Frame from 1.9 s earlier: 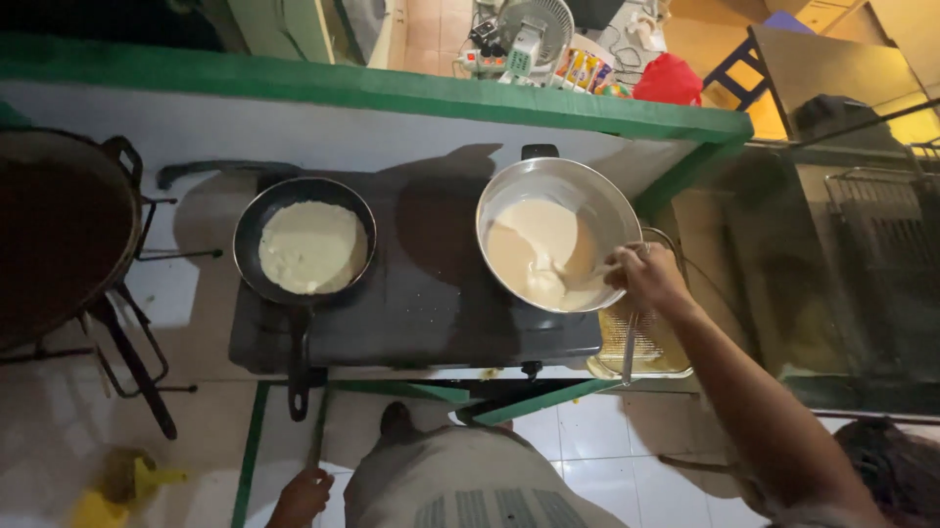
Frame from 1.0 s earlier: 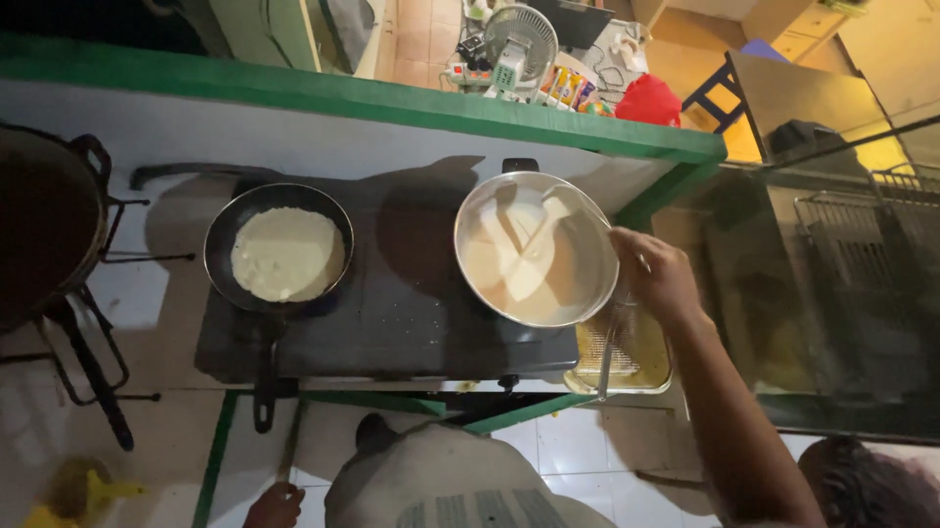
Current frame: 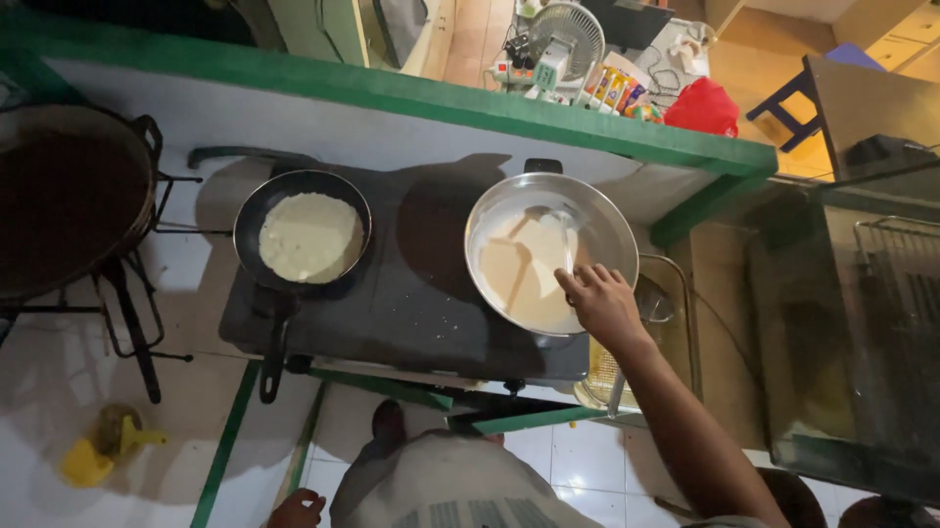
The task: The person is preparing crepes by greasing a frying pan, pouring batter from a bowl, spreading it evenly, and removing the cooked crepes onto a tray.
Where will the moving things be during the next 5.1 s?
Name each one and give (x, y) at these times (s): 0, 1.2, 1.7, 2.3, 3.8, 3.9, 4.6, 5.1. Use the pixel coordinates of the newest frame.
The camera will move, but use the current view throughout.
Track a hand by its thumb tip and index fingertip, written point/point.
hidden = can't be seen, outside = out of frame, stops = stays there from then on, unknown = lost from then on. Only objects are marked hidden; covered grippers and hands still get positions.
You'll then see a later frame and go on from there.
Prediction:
metal ladle: (567, 249) (546, 307) (557, 252) (597, 313) hidden hidden hidden hidden
left hand: (326, 494)/(322, 502) (327, 448)/(322, 455) (338, 469)/(337, 475) outside outside outside outside outside
right hand: (572, 299)/(557, 274) (573, 336)/(559, 320) (569, 288)/(558, 265) (618, 322)/(610, 309) outside outside outside outside

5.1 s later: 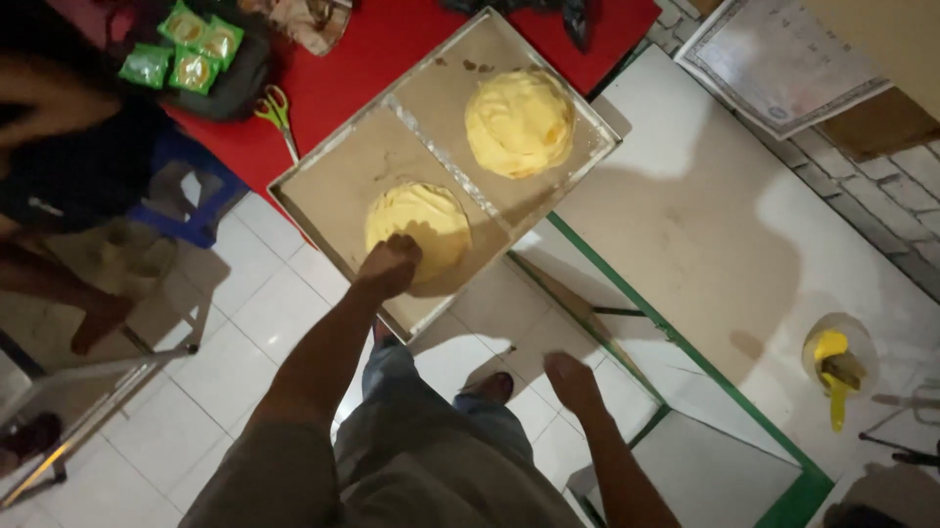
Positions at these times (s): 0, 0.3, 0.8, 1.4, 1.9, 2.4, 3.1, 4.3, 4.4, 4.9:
thin yellow crepe: (419, 229) (422, 229) (421, 236) (444, 218) (472, 173) (471, 177) (519, 119) stops
left hand: (408, 262)/(408, 254) (411, 265)/(413, 263) (408, 247)/(418, 239) (435, 164)/(440, 162) (445, 111)/(449, 116) (441, 115)/(445, 119) (323, 279)/(345, 266) (407, 235)/(424, 198) (414, 234)/(433, 199) (460, 246)/(475, 213)
right hand: (543, 367)/(545, 364) (442, 295)/(451, 283) (437, 253)/(440, 249) (485, 199)/(485, 200) (507, 171)/(507, 174) (502, 172)/(499, 174) (380, 330)/(388, 339) (464, 285)/(491, 272) (488, 321)/(507, 318) outside

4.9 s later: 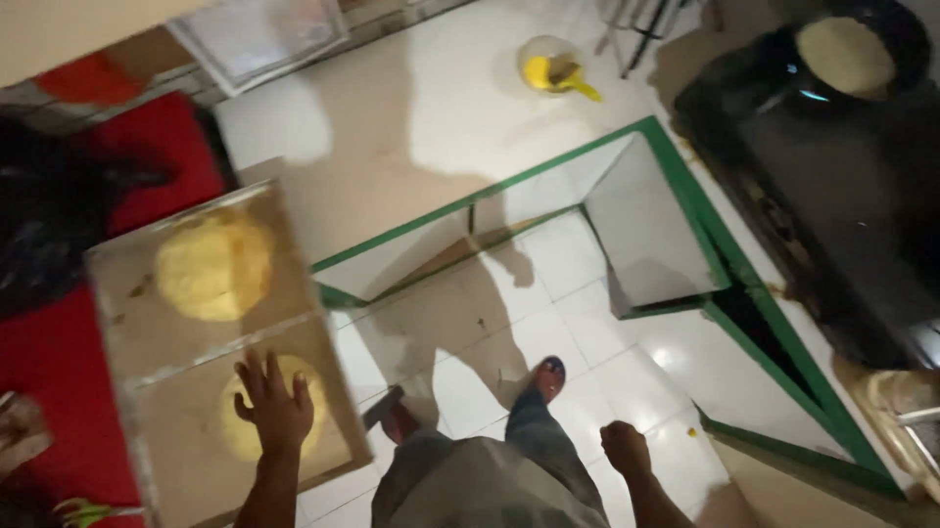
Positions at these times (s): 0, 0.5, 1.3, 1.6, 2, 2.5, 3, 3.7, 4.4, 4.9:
left hand: (303, 377)/(276, 352) (675, 358)/(694, 325) (489, 310)/(480, 306) (494, 219)/(490, 224) (463, 266)/(453, 270) (560, 237)/(551, 235) (631, 229)/(624, 234) (561, 226)/(561, 212) unknown
right hand: (606, 431)/(607, 444) (672, 362)/(649, 322) (728, 284)/(697, 285) (784, 161)/(733, 157) (806, 122)/(755, 105) (657, 193)/(645, 204) (642, 229)/(636, 237) (573, 239)/(560, 244) (477, 264)/(472, 270) (492, 256)/(487, 259)

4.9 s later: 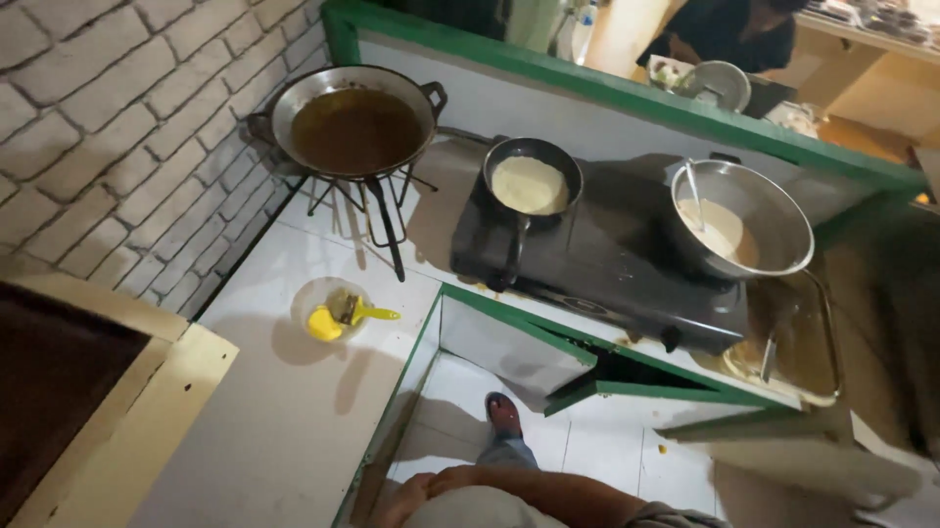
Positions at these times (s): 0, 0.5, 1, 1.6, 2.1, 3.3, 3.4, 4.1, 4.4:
small black frying pan: (532, 180) (532, 180) (532, 180) (532, 180) (532, 180) (542, 179) (541, 182) (408, 355) outside
pale round crepe: (529, 186) (529, 186) (529, 186) (529, 186) (529, 186) (541, 183) (540, 185) (413, 364) outside
left hand: (439, 482)/(442, 477) (434, 473)/(442, 482) (447, 472)/(441, 486) (486, 382)/(470, 385) (466, 442)/(457, 452) (491, 470)/(486, 471) (498, 467)/(492, 470) outside outside
right hand: (428, 491)/(423, 491) (508, 349)/(493, 359) (550, 245)/(508, 273) (540, 236)/(495, 269) (539, 234)/(496, 262) (543, 223)/(525, 232) (535, 224)/(534, 236) (515, 477)/(533, 467) outside

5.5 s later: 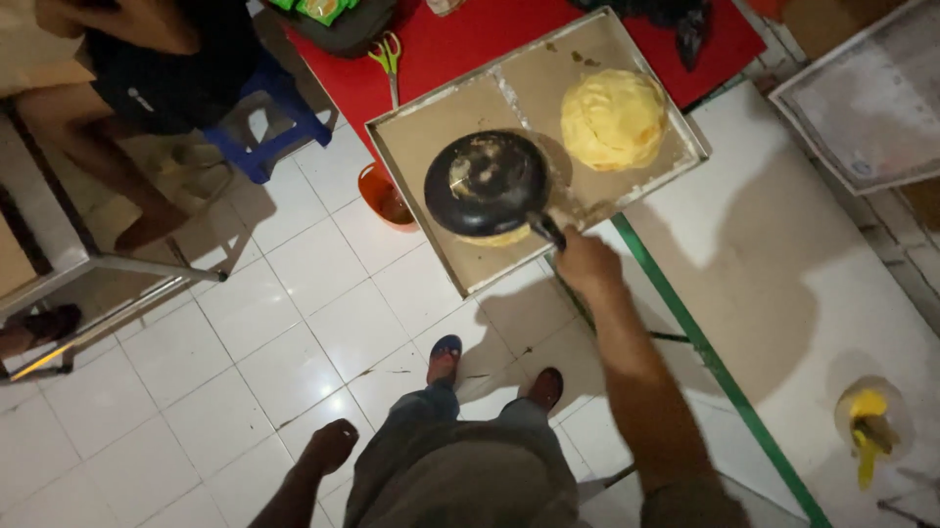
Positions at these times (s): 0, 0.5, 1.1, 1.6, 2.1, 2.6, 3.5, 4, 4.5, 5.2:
small black frying pan: (488, 185) (473, 149) (628, 189) (776, 336) (831, 338) outside outside outside outside outside
pale round crepe: (493, 236) (488, 189) stops
yellow pastry brush: (868, 444) (868, 444) (868, 444) (868, 444) (900, 432) (922, 421) outside outside outside outside
left hand: (354, 434)/(355, 438) (349, 418)/(352, 420) (571, 363)/(572, 350) (696, 402)/(685, 412) (740, 398)/(723, 401) (857, 439)/(835, 428) (885, 420)/(866, 408) (888, 428)/(868, 410) (889, 415)/(865, 398) (839, 445)/(798, 438)
right hand: (559, 252)/(566, 248) (549, 173)/(554, 158) (619, 340)/(591, 345) (759, 469)/(761, 465) (931, 434)/(915, 435) outside outside outside outside outside

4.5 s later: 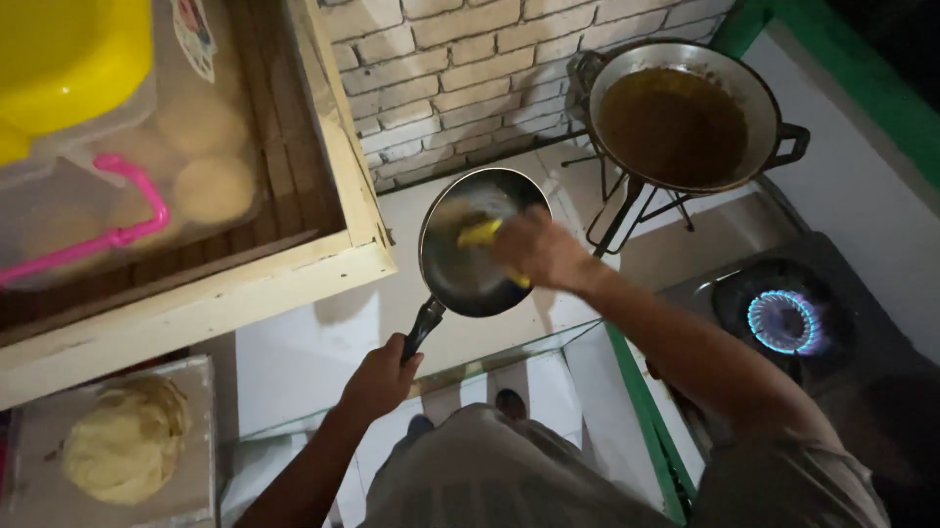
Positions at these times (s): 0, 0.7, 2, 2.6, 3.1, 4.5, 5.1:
small black frying pan: (485, 242) (434, 312) (536, 472) (747, 480) (737, 469) (763, 501) (768, 513)
yellow pastry brush: (485, 236) (506, 252) (489, 274) stops
left hand: (419, 354)/(409, 357) (426, 420)/(427, 434) outside outside outside outside outside
right hand: (502, 261)/(483, 249) (505, 259)/(502, 248) outside outside outside outside outside

